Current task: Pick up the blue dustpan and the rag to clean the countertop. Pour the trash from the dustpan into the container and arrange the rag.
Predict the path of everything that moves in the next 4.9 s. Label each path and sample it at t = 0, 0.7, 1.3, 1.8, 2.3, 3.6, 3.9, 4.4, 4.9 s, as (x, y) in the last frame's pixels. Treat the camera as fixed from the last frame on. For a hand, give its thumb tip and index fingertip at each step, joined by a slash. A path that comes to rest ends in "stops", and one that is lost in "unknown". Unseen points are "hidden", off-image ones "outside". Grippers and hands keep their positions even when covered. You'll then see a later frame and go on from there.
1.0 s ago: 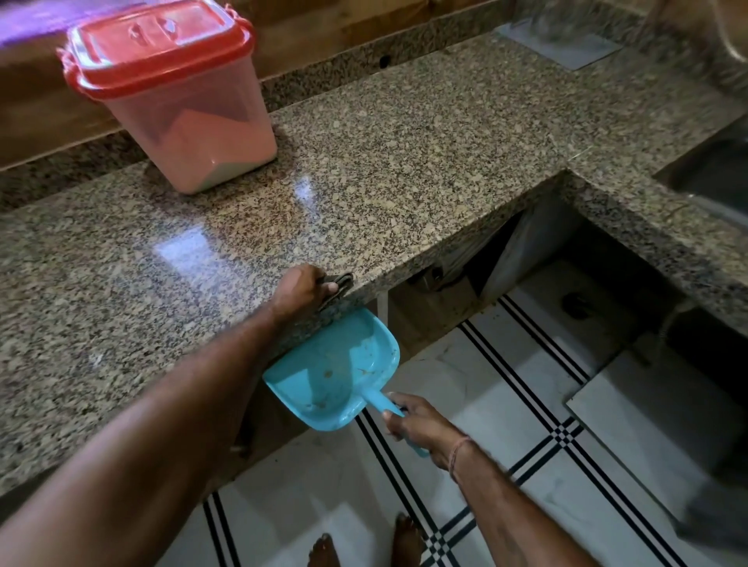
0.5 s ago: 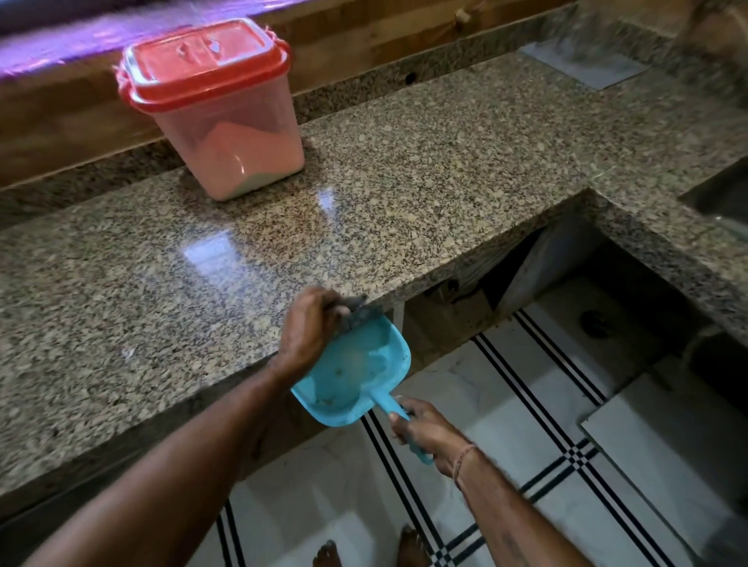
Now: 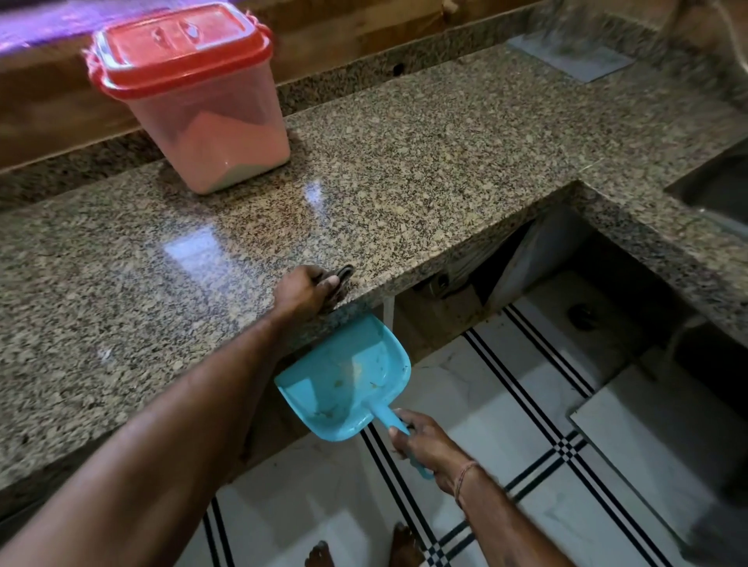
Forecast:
blue plastic dustpan: (347, 380) (349, 384) (238, 469) outside outside outside outside outside hidden
dark and beige patterned rag: (334, 283) (346, 368) (155, 489) outside outside outside outside outside outside
left hand: (335, 277)/(331, 286) (351, 360)/(337, 364) (146, 483)/(169, 494) outside outside outside outside outside outside
right hand: (392, 428)/(386, 414) (379, 423)/(370, 413) (270, 524)/(254, 519) outside outside outside outside outside outside

